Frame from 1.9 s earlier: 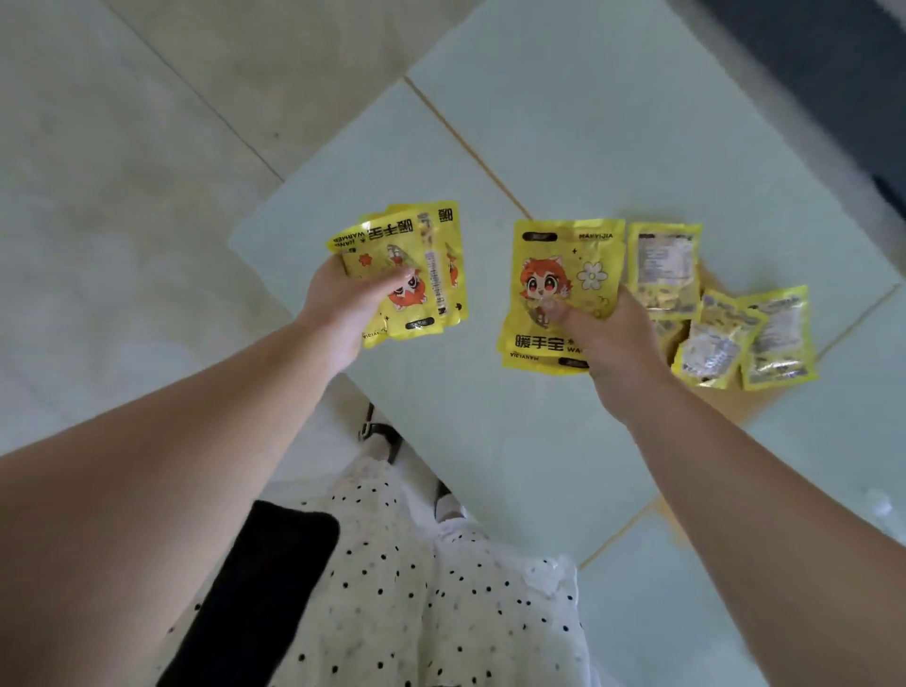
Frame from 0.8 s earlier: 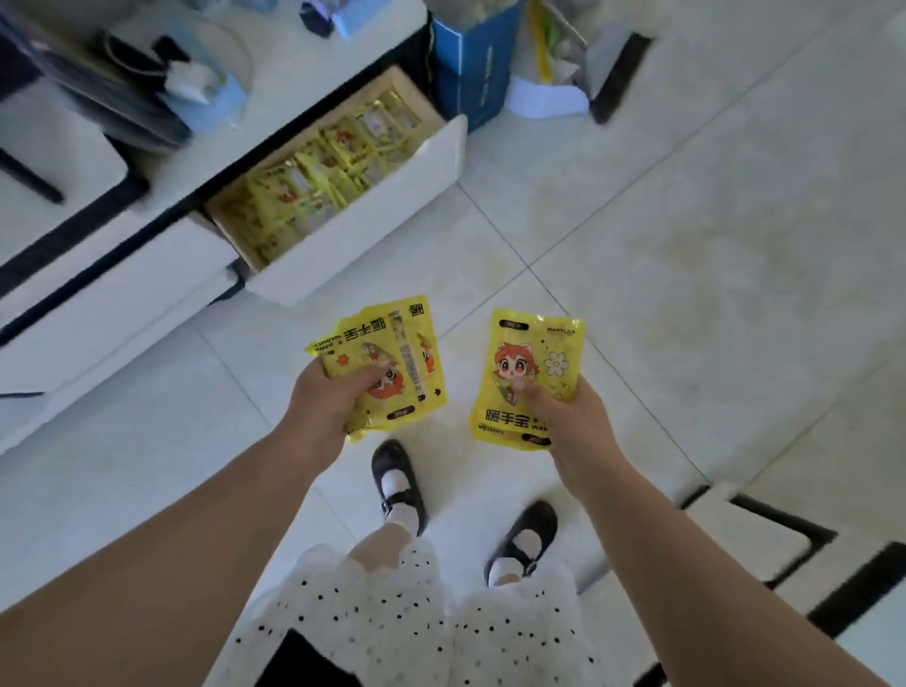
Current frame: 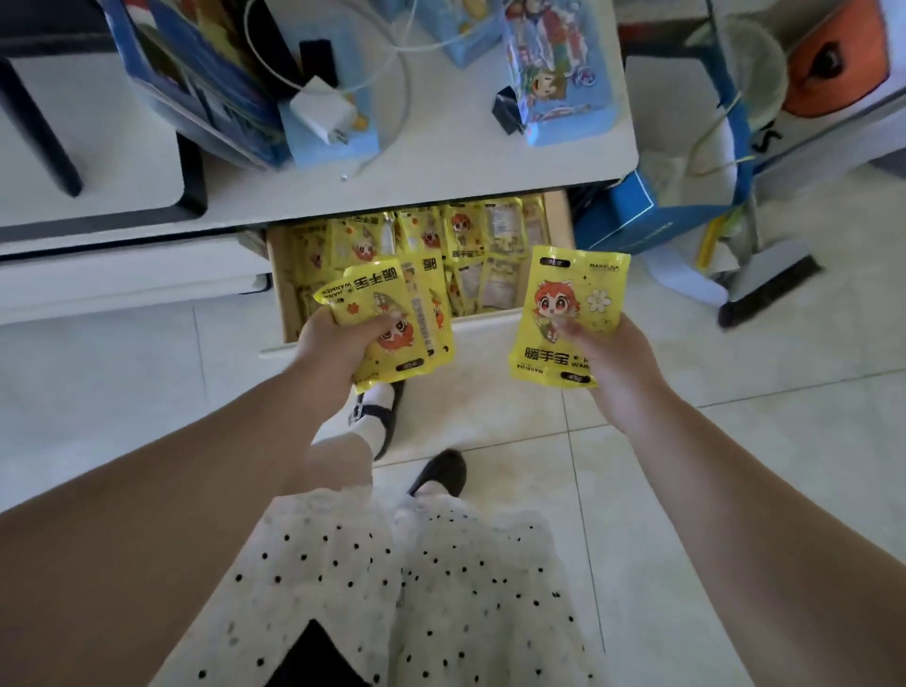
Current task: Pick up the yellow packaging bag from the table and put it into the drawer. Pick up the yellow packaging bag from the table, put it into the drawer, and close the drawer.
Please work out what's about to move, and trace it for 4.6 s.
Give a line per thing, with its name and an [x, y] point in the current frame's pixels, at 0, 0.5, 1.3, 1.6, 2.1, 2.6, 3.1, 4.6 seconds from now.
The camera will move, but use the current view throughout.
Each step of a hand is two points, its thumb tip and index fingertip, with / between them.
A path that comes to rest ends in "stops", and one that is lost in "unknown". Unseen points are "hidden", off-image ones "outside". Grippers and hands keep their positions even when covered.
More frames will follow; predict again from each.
bunch of yellow packets: [391, 319] [438, 276] [458, 282] [465, 286] [467, 284] [461, 288] [492, 282] hidden
bunch of yellow packets: [571, 316] [511, 258] [512, 274] [513, 280] [513, 280] [512, 281] [558, 284] hidden
left hand: [401, 315]/[381, 303] [460, 258]/[413, 264] [460, 284]/[427, 261] [438, 303]/[460, 281] [473, 303]/[484, 276] [471, 276]/[475, 262] [532, 320]/[528, 303] outside
right hand: [542, 314]/[555, 302] [494, 259]/[511, 258] [512, 271]/[549, 249] [512, 273]/[503, 247] [519, 276]/[516, 262] [514, 254]/[512, 246] [599, 314]/[597, 308] outside

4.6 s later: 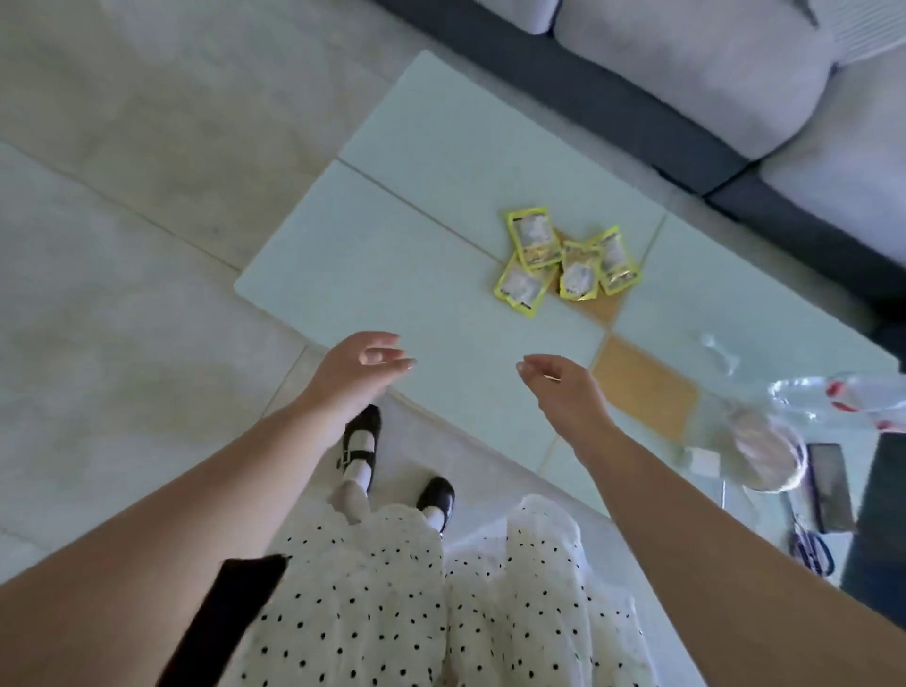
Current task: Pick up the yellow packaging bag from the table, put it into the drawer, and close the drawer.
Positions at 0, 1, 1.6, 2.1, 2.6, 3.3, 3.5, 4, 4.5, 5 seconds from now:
bunch of yellow packets: [529, 255] [550, 238] [555, 227] [544, 270] [539, 266] [363, 288] [283, 366] outside outside outside
bunch of yellow packets: [593, 268] [607, 253] [609, 249] [615, 250] [603, 262] [438, 276] [368, 317] [152, 607] outside outside
left hand: [412, 360]/[402, 339] [550, 221]/[507, 215] [548, 229]/[530, 217] [522, 286]/[501, 272] [529, 286]/[521, 278] [381, 310]/[377, 297] [315, 369]/[305, 355] [174, 661]/[169, 652] outside outside
right hand: [518, 359]/[519, 357] [581, 270]/[609, 268] [576, 265]/[587, 268] [603, 266]/[618, 268] [578, 278]/[589, 274] [434, 299]/[437, 291] [373, 332]/[373, 320] [202, 568]/[196, 556] outside outside

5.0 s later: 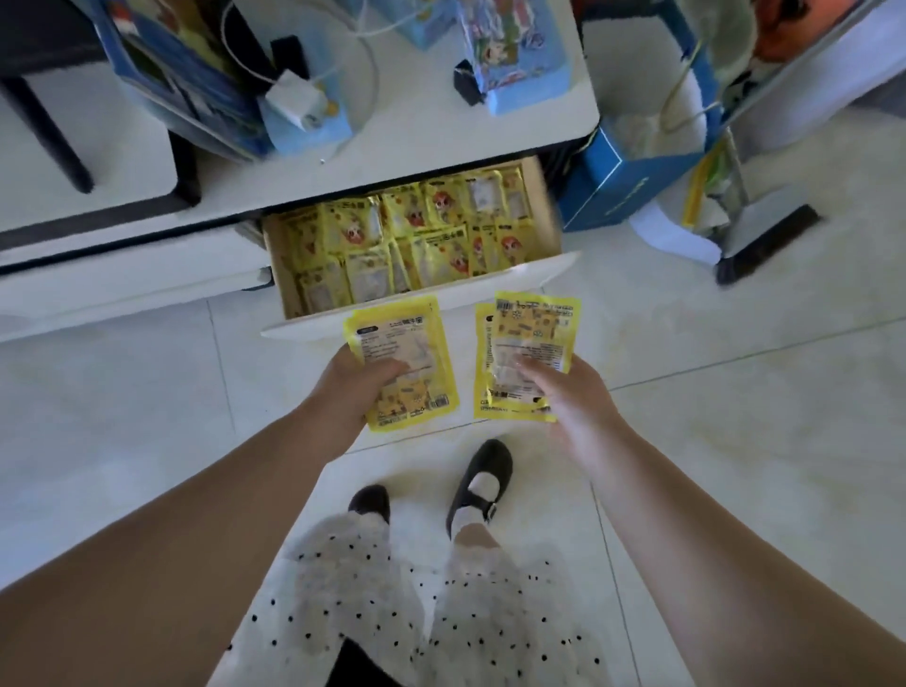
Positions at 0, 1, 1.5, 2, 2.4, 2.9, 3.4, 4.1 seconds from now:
bunch of yellow packets: [402, 363] [421, 214] [428, 211] [429, 213] [426, 218] [442, 218] [442, 218] hidden
bunch of yellow packets: [527, 357] [480, 200] [482, 195] [486, 200] [480, 205] [495, 213] [495, 213] hidden
wooden drawer with white front: [415, 248] [415, 248] [415, 248] [415, 248] [415, 248] [417, 243] [416, 234] [416, 205]
left hand: [406, 366]/[412, 346] [424, 209]/[390, 200] [427, 211]/[417, 197] [444, 229]/[439, 205] [439, 228]/[440, 203] [445, 290]/[446, 278] [433, 257]/[440, 248] [416, 186]/[397, 125]
right hand: [505, 361]/[509, 351] [476, 201]/[482, 198] [483, 197]/[508, 174] [492, 206]/[487, 192] [485, 213]/[479, 178] [466, 294]/[454, 277] [466, 262]/[449, 233] [459, 174]/[444, 134]

